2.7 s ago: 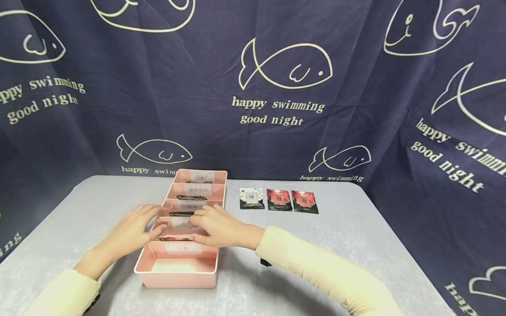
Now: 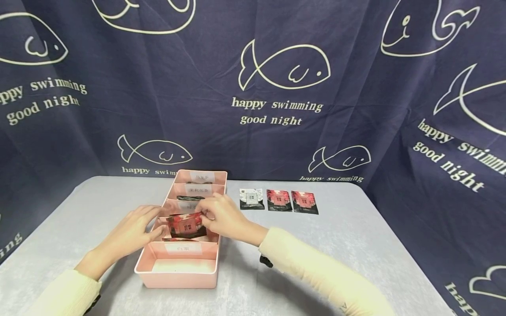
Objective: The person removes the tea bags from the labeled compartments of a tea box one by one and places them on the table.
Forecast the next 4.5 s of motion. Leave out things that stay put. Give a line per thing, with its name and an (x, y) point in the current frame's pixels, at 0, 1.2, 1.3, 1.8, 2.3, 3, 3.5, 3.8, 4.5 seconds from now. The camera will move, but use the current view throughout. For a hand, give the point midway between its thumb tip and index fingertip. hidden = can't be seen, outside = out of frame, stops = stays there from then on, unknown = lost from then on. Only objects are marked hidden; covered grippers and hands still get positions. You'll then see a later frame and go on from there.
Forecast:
red and black tea bag: (187, 226) (250, 195) (257, 194) (288, 196) (313, 198) (334, 202) (333, 203) (333, 203) (329, 206)
right hand: (203, 217) (268, 186) (275, 186) (306, 188) (332, 190) (351, 194) (351, 193) (350, 192) (345, 193)

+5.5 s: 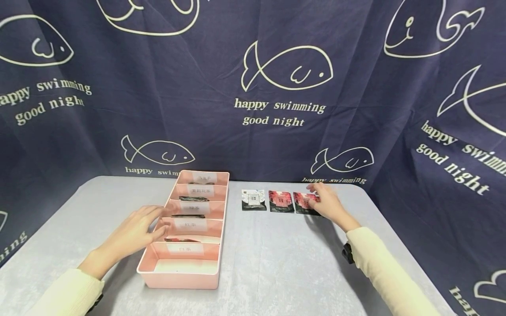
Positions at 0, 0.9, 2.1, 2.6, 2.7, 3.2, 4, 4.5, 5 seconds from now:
red and black tea bag: (183, 241) (183, 241) (183, 241) (183, 241) (183, 241) (183, 241) (185, 238) (192, 233) (197, 221)
right hand: (313, 195) (268, 208) (218, 232) (205, 242) (203, 243) (200, 246) (203, 236) (207, 226) (213, 209)

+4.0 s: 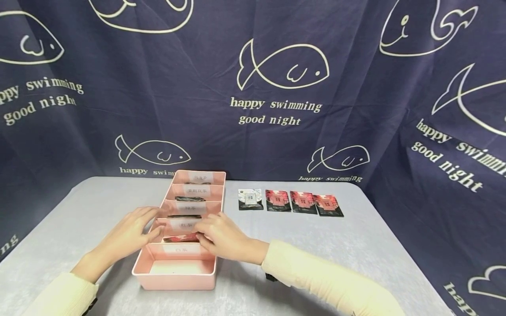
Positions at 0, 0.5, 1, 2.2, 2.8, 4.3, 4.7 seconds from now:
red and black tea bag: (181, 239) (188, 234) (194, 222) (248, 211) (249, 221) stops
right hand: (200, 237) (204, 226) (210, 209) (262, 199) (263, 210) (260, 204) (242, 206)

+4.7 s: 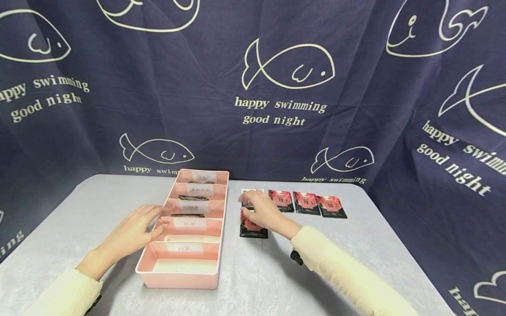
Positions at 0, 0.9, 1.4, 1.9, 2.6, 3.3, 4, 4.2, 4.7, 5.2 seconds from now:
green and black tea bag: (187, 215) (187, 215) (187, 215) (187, 214) (187, 210) (193, 207) (208, 193) (222, 192) (255, 196) (276, 207)
right hand: (245, 206) (213, 214) (206, 214) (204, 213) (204, 209) (210, 201) (227, 184) (241, 183) (274, 187) (294, 200)

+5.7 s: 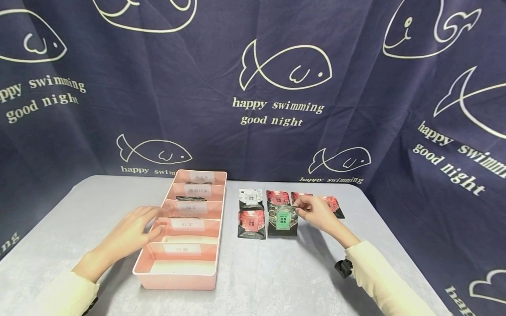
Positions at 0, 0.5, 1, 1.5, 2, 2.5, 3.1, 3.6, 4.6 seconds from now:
right hand: (301, 211) (300, 213) (298, 213) (296, 209) (283, 205) (262, 208) (236, 210) (217, 214) (202, 222)

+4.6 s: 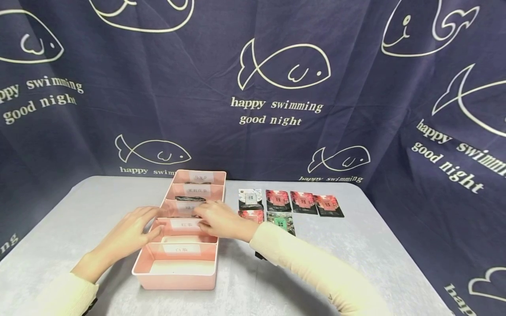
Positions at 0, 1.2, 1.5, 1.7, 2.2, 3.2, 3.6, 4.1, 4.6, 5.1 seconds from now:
green and black tea bag: hidden (187, 216) (186, 214) (188, 212) (197, 200) (249, 200) (272, 210) (296, 216) (310, 220) (311, 223)
right hand: (201, 222) (201, 218) (202, 212) (204, 208) (212, 192) (264, 191) (286, 202) (312, 208) (325, 211) (326, 214)

